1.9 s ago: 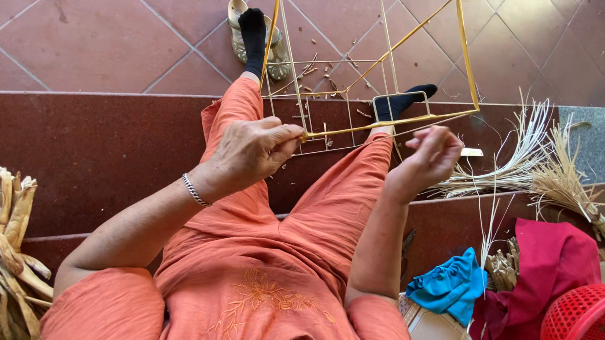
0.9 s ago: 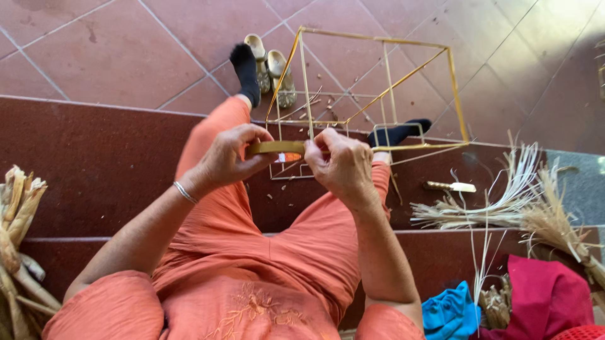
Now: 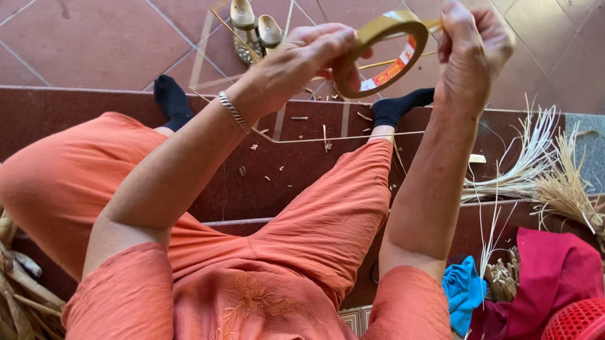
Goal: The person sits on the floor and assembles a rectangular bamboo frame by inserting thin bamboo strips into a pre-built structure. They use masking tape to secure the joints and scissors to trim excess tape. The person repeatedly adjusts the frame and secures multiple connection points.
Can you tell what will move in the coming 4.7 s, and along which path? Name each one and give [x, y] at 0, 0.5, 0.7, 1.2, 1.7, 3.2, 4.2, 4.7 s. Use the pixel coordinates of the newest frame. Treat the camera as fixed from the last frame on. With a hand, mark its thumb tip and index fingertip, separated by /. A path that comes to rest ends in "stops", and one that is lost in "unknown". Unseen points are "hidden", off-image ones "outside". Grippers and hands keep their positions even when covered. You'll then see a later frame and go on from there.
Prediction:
rectangular box frame of thin rods: [302, 66] [295, 69] [299, 74] [312, 83] [321, 87] [315, 82] stops
roll of yellow tape: [380, 55] [365, 128] [358, 131] [279, 112] [202, 103] [145, 80] [156, 101] [168, 115]
left hand: [345, 40]/[358, 58] [376, 120]/[369, 127] [369, 128]/[351, 133] [295, 102]/[281, 115] [210, 85]/[204, 95] [215, 99]/[205, 96] [219, 111]/[207, 115] [232, 131]/[219, 129]
right hand: [451, 13]/[452, 23] [414, 118]/[414, 126] [410, 127]/[410, 132] [416, 138]/[416, 143] [419, 140]/[419, 145] [337, 121]/[339, 116] [413, 128]/[420, 117] [422, 118]/[416, 119]

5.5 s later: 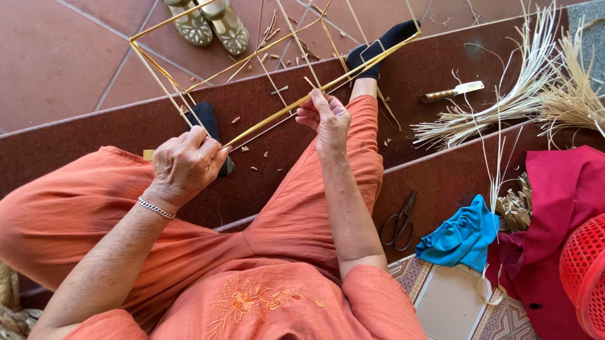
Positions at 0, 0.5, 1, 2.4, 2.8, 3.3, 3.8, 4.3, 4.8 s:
rectangular box frame of thin rods: [269, 61] [274, 63] [272, 63] [273, 60] [269, 59] [271, 44] [260, 38] [240, 36] [258, 38]
roll of yellow tape: [151, 155] [153, 157] [150, 157] [150, 163] [149, 164] [142, 170] [174, 153] [181, 153] [194, 142]
left hand: [228, 151]/[213, 155] [225, 147]/[220, 149] [223, 147]/[215, 151] [222, 147]/[210, 150] [221, 147]/[209, 150] [215, 145]/[204, 151] [191, 159]/[167, 119] [176, 159]/[175, 157] [187, 141]/[189, 159]
right hand: [318, 93]/[315, 96] [320, 92]/[308, 91] [291, 107]/[284, 100] [260, 120]/[250, 122] [303, 95]/[294, 83] [316, 83]/[311, 78] [235, 112]/[237, 94] [201, 135]/[205, 124] [187, 123]/[194, 125]

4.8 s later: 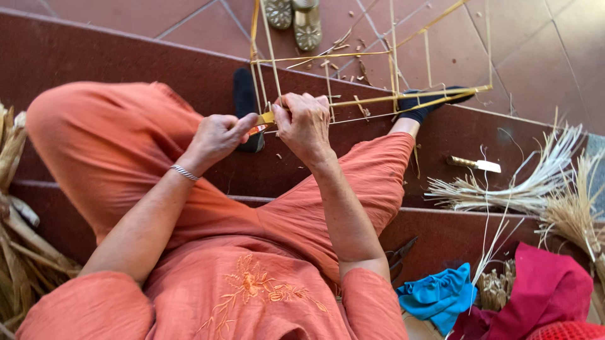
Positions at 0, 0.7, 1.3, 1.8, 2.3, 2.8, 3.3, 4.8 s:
rectangular box frame of thin rods: [369, 61] [426, 94] [402, 62] [405, 77] [429, 84] [427, 75] [425, 74] [433, 61]
roll of yellow tape: [257, 123] [495, 92] [479, 116] [431, 132] [359, 77] [327, 57] [292, 43] outside
left hand: [254, 119]/[245, 135] [460, 78]/[478, 75] [498, 91]/[494, 90] [457, 118]/[453, 119] [389, 67]/[370, 73] [350, 68]/[336, 67] [325, 47]/[307, 34] [334, 63]/[325, 49]
right hand: [274, 104]/[278, 108] [551, 92]/[548, 88] [497, 133]/[493, 122] [479, 150]/[470, 147] [484, 154]/[478, 155] [483, 162]/[477, 163] [486, 164]/[480, 165] [484, 9]/[475, 22]

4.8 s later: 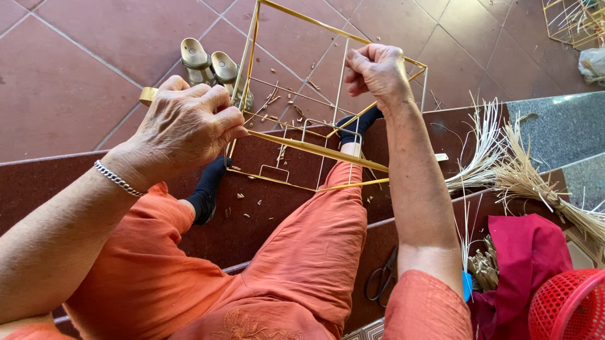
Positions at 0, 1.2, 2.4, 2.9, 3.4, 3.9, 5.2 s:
rectangular box frame of thin rods: [326, 104] [324, 111] [327, 117] [319, 111] [321, 115] [327, 122] [307, 136]
roll of yellow tape: [156, 96] [207, 122] [223, 122] [217, 123] [218, 123] [228, 125] [247, 103]
left hand: [243, 134]/[233, 126] [296, 149]/[306, 135] [300, 135]/[304, 128] [333, 144]/[329, 140] [332, 151]/[333, 144] [220, 94]/[221, 87] [257, 84]/[246, 72]
right hand: [351, 54]/[350, 64] [330, 152]/[339, 144] [408, 153]/[434, 134] [406, 159]/[393, 149] [373, 153]/[381, 155] [354, 154]/[358, 149] [269, 76]/[281, 84]

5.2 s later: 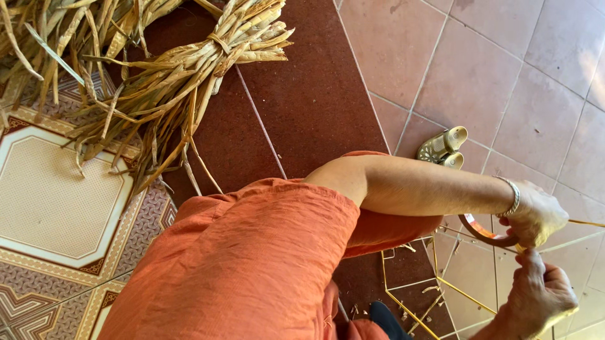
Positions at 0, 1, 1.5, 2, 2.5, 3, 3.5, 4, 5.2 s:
rectangular box frame of thin rods: [463, 283] hidden hidden [443, 238] [504, 298] [545, 303] [549, 304] [548, 316] [458, 229]
roll of yellow tape: [490, 227] hidden hidden [529, 241] [507, 244] [515, 227] [501, 209] [435, 208] [458, 295]

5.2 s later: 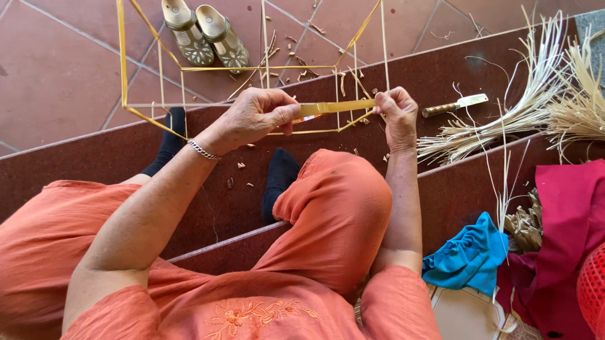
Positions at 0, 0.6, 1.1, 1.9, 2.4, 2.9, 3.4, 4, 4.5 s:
rectangular box frame of thin rods: [255, 66] [272, 68] [285, 66] [283, 68] [274, 69] [287, 65] [287, 66] [288, 63] [290, 56]
roll of yellow tape: [301, 112] [201, 114] [126, 123] [116, 121] [110, 120] [148, 132] [155, 125] [171, 118] [153, 113]
left hand: [298, 109]/[301, 115] [206, 94]/[199, 113] [132, 102]/[127, 110] [154, 98]/[134, 81] [193, 120]/[179, 121] [219, 133]/[220, 128] [223, 134]/[222, 131] [231, 130]/[232, 125] [222, 114]/[220, 116]
right hand: [382, 95]/[385, 102] [388, 99]/[396, 92] [396, 101]/[402, 98] [394, 93]/[403, 89] [388, 69]/[396, 74] [342, 87]/[337, 91] [373, 81]/[363, 76] [416, 61]/[396, 59] [337, 88]/[332, 98]

